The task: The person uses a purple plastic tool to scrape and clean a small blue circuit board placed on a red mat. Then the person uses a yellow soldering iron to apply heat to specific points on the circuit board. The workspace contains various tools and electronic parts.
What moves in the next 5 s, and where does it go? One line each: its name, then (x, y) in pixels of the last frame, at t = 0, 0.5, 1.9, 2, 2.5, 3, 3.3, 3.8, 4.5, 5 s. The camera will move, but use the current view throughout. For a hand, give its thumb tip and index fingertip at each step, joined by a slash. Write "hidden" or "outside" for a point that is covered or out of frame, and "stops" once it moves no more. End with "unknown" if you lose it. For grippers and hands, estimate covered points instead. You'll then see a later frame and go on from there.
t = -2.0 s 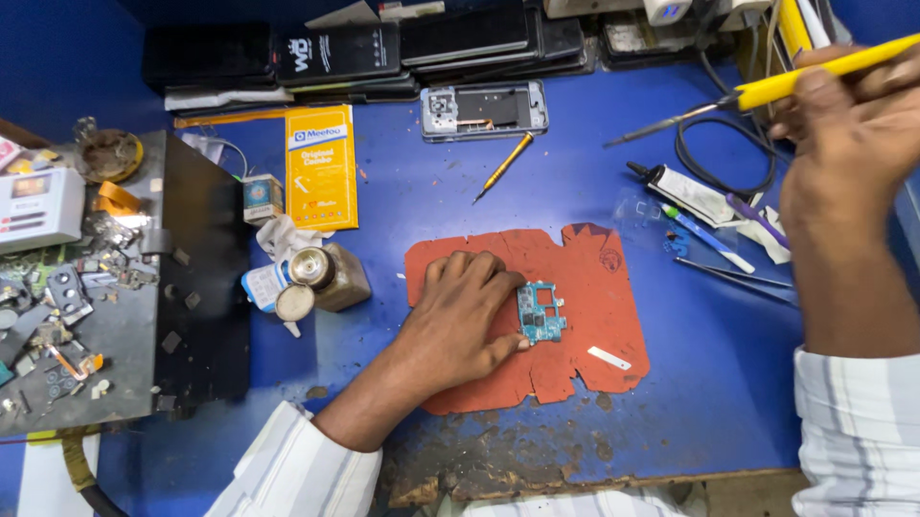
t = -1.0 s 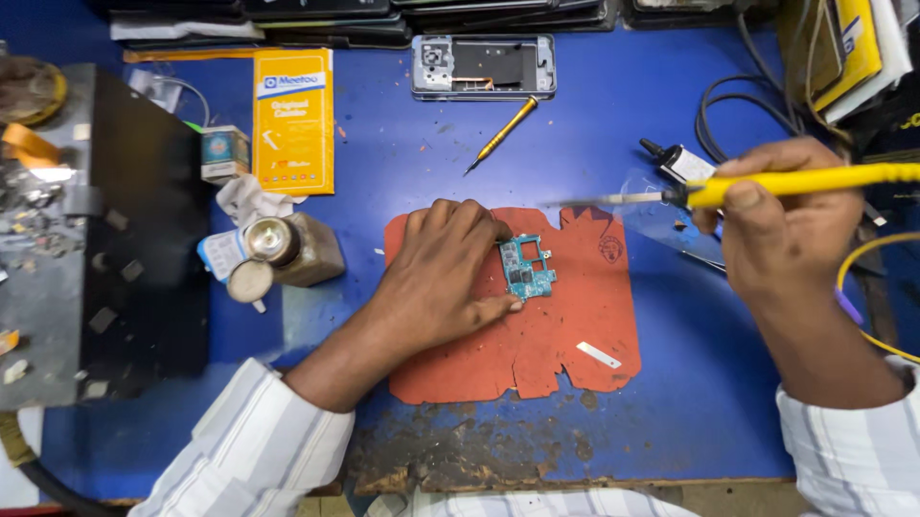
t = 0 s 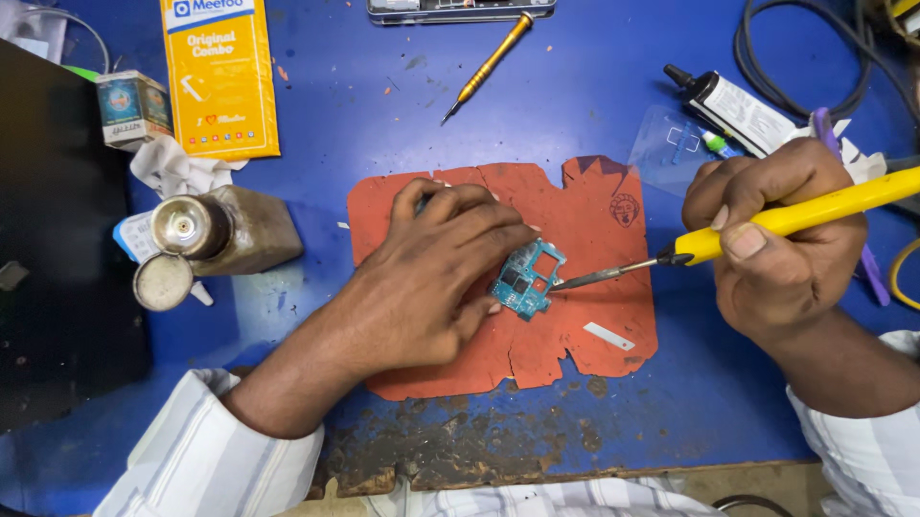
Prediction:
yellow soldering iron: (747, 233) (730, 273) (717, 264) (719, 265) (716, 264) (716, 262) (713, 263) (714, 259) stops
left hand: (486, 311)/(527, 236) (486, 312)/(539, 228) (479, 310)/(537, 215) stops
right hand: (740, 227)/(750, 209) (721, 277)/(732, 249) (699, 265)/(708, 252) (698, 266)/(706, 252) (689, 268)/(699, 254) (691, 265)/(702, 252) (692, 264)/(705, 251) (682, 263)/(692, 253) stops

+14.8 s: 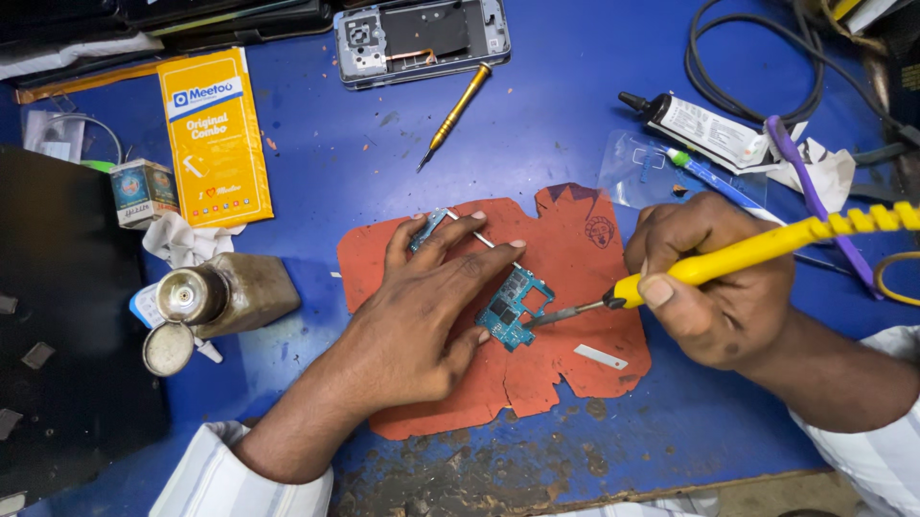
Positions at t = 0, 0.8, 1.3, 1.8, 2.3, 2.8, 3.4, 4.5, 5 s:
yellow soldering iron: (687, 273) (690, 275) (690, 272) (691, 278) (729, 247) (736, 233) (709, 251) (689, 262) (687, 260)
small blue circuit board: (513, 307) (512, 306) (513, 306) (514, 306) (511, 294) (487, 260) (502, 304) stops
left hand: (469, 340)/(516, 249) (472, 339)/(516, 248) (474, 340)/(518, 247) (473, 340)/(517, 247) (485, 333)/(505, 235) (485, 296)/(464, 225) (510, 339)/(492, 283) (510, 338)/(487, 292) (504, 335)/(486, 291)
right hand: (648, 276)/(664, 267) (649, 277)/(665, 269) (654, 277)/(669, 267) (653, 281)/(668, 269) (703, 246)/(717, 231) (722, 220)/(744, 205) (687, 242)/(706, 231) (652, 258)/(671, 248) (646, 258)/(665, 250)

